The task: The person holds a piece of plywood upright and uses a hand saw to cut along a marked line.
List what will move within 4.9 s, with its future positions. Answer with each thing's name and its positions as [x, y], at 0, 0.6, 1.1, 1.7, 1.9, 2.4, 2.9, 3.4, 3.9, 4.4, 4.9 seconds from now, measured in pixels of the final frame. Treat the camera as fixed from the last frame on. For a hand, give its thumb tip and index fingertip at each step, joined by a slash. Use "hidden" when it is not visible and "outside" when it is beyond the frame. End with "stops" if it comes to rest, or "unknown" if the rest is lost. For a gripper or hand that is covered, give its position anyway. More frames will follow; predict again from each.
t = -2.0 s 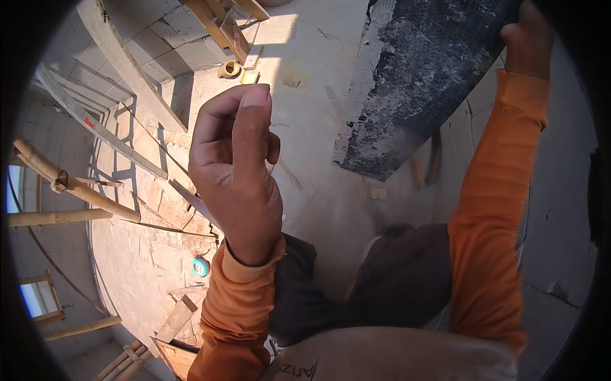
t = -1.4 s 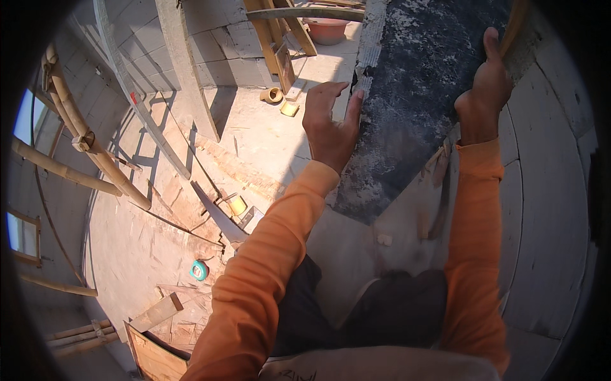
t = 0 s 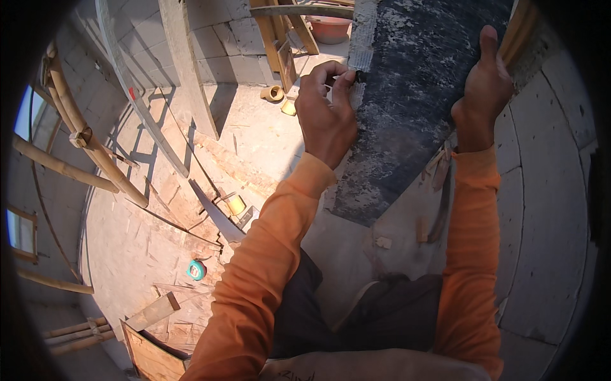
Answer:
dark cement-stained board: [420, 76] [417, 78] [415, 77] [404, 74] [402, 70] [349, 43] [348, 46] [346, 47] [352, 47] stops
left hand: [346, 74]/[344, 74] [348, 96]/[335, 90] [353, 94]/[349, 91] [344, 107]/[345, 103] [340, 112]/[340, 109] outside outside outside outside stops
right hand: [486, 32]/[479, 33] [483, 31]/[474, 36] [485, 32]/[480, 34] [479, 28]/[466, 32] [486, 25]/[467, 24] outside/[392, 3] [313, 102]/[298, 88] [304, 96]/[296, 86] [311, 110]/[303, 101] [313, 128]/[306, 118] [303, 114]/[297, 99]

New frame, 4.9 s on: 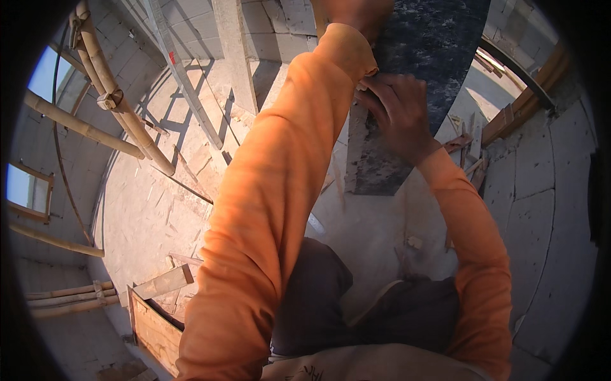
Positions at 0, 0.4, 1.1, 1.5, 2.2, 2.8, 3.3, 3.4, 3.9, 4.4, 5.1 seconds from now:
dark cement-stained board: [427, 40] [425, 42] [412, 41] [420, 41] [434, 24] [427, 8] [445, 5] outside outside outside outside
left hand: outside outside outside outside outside [295, 37]/[352, 49] [353, 58]/[375, 79] [352, 59]/[372, 76] [345, 54]/[368, 81] [348, 60]/[371, 78] [345, 58]/[366, 85]
right hand: [364, 97]/[363, 80] [367, 96]/[360, 85] [363, 129]/[358, 119] [383, 112]/[382, 104] [367, 77]/[364, 53] [370, 83]/[366, 69] [384, 73]/[380, 64] [384, 69]/[382, 62] [404, 59]/[410, 48] [379, 79]/[381, 71] [430, 37]/[433, 27]

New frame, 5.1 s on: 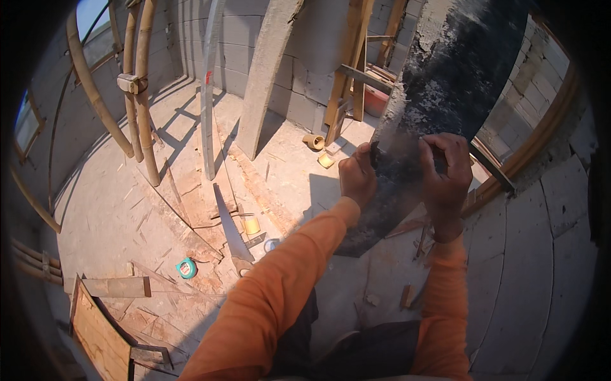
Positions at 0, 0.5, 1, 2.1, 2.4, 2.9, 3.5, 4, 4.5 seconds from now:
dark cement-stained board: [446, 95] [451, 101] [450, 99] [444, 99] [444, 100] [448, 103] [449, 104] [446, 91] [460, 73]
left hand: [363, 142]/[367, 164] [364, 143]/[369, 157] [366, 145]/[371, 160] [366, 145]/[376, 150] [365, 145]/[371, 157] [364, 143]/[368, 163] [362, 146]/[369, 161] [361, 145]/[365, 163] [381, 150]/[373, 162]
right hand: [425, 143]/[429, 137] [393, 162]/[396, 155] [384, 162]/[391, 157] [392, 160]/[393, 151] [388, 157]/[391, 151] [407, 152]/[409, 144] [388, 163]/[388, 155] [443, 131]/[448, 131] [475, 165]/[476, 161]

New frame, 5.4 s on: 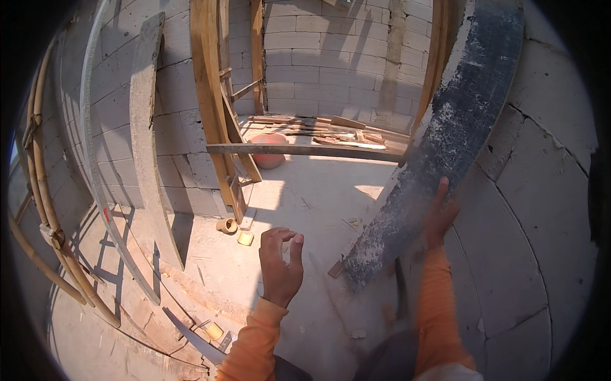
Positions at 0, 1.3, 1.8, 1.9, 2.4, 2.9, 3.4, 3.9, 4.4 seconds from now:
dark cement-stained board: [451, 143] hidden [458, 119] [458, 119] hidden hidden hidden hidden hidden
right hand: [444, 180]/[437, 189] [320, 213]/[328, 210] [271, 320]/[278, 326] [272, 316]/[280, 322] [218, 375]/[228, 374] unknown

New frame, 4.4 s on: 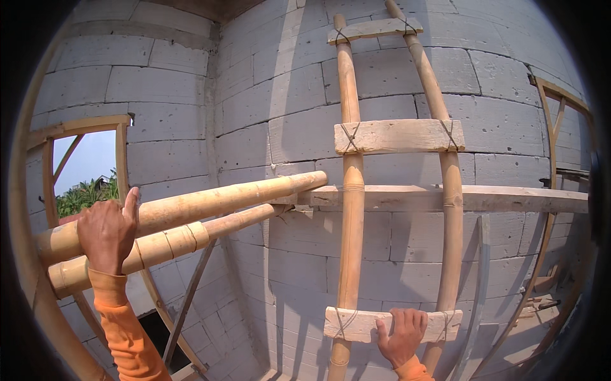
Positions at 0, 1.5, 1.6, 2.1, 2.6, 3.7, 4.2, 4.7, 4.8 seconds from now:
plywood sheet with a dark brown strip: hidden hidden hidden hidden outside [383, 24] [422, 81] [489, 124] [499, 117]
left hand: [126, 193]/[110, 224] [119, 235]/[113, 241] [120, 236]/[114, 241] [133, 226]/[122, 227] [127, 251]/[119, 249] [127, 291]/[116, 284] [116, 236]/[108, 248] [107, 215]/[102, 230] [112, 207]/[106, 223]
right hand: [373, 323]/[388, 314] [345, 35]/[363, 39] [344, 35]/[363, 39] [351, 6]/[369, 13] outside [437, 47]/[435, 57] [489, 116]/[484, 126] [493, 132]/[485, 134] [491, 139]/[484, 140]

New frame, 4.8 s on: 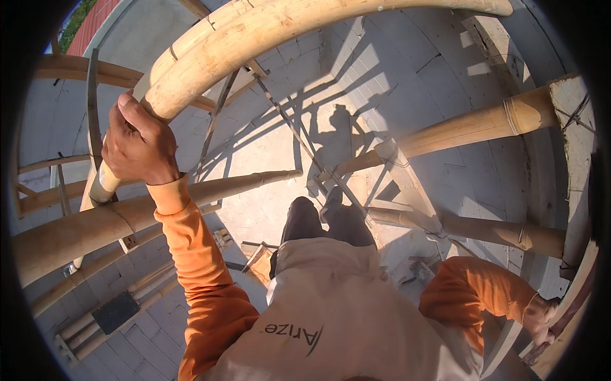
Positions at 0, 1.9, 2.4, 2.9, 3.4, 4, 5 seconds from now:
plywood sheet with a dark brown strip: hidden hidden [371, 354] [380, 338] [402, 313] [380, 302] [325, 271]
left hand: [123, 98]/[129, 91] [281, 202]/[282, 195] [324, 239]/[328, 235] [322, 257]/[323, 252] [368, 278]/[372, 271] [349, 301]/[352, 297] [316, 283]/[312, 289]

